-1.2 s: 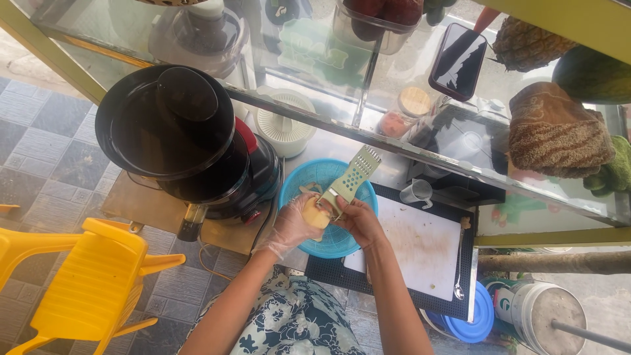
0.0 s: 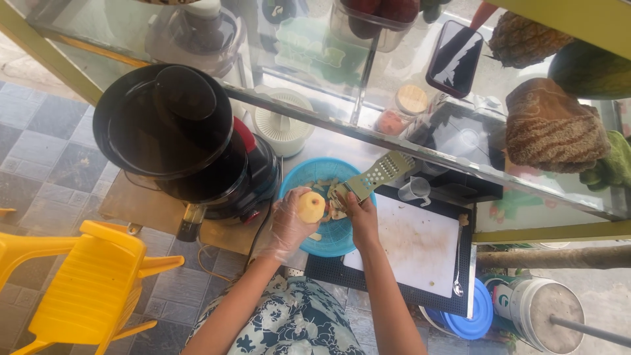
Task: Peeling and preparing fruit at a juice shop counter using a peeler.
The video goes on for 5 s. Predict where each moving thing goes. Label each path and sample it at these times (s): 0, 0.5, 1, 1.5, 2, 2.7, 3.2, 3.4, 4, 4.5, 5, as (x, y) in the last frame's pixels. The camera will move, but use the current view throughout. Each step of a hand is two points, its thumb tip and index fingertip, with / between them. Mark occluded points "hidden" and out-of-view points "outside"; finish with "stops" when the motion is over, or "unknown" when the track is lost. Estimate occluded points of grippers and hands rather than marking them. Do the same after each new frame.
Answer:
peeled yellow fruit: (311, 207) (309, 200) (308, 198) (302, 196) (305, 199) (307, 200) (301, 199) (302, 200) (306, 208) (303, 198) (306, 200)
pale green grater-peeler: (373, 178) (337, 196) stops
wooden-handled knife: hidden hidden (366, 255) (378, 237) (352, 218) (327, 220) (322, 221) (322, 221) (332, 229) (351, 229) (334, 226)
left hand: (322, 217)/(308, 189) (296, 189)/(308, 192) (309, 195)/(310, 192) (299, 191)/(301, 191) (295, 191)/(308, 191) (304, 202)/(309, 188) (308, 205)/(306, 190) (311, 208)/(306, 187) (303, 211)/(311, 196) (289, 194)/(302, 189) (307, 199)/(307, 189)
right hand: (350, 195)/(346, 190) (342, 210)/(341, 207) (370, 237)/(374, 235) (376, 250)/(392, 231) (346, 221)/(342, 210) (317, 219)/(322, 195) (312, 220)/(318, 198) (314, 216)/(319, 199) (330, 214)/(320, 210) (349, 208)/(340, 205) (325, 214)/(333, 196)

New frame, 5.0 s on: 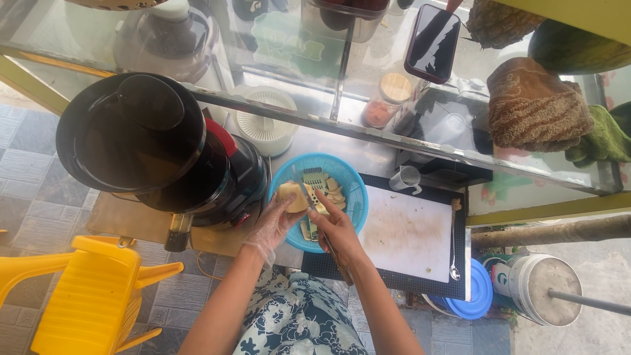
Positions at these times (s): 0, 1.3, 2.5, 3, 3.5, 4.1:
peeled yellow fruit: (292, 196) (292, 198) (291, 196) (331, 213) (408, 231) (408, 235)
wooden-handled knife: (321, 223) (339, 226) (343, 233) (357, 255) (420, 254) (418, 244)
left hand: (292, 196)/(292, 184) (277, 189)/(299, 189) (272, 188)/(299, 189) (340, 225)/(333, 190) (358, 204)/(344, 182) (278, 168)/(315, 166)
right hand: (311, 211)/(319, 191) (328, 200)/(331, 189) (333, 205)/(334, 198) (333, 221)/(343, 214) (408, 231)/(411, 236) (404, 233)/(421, 240)

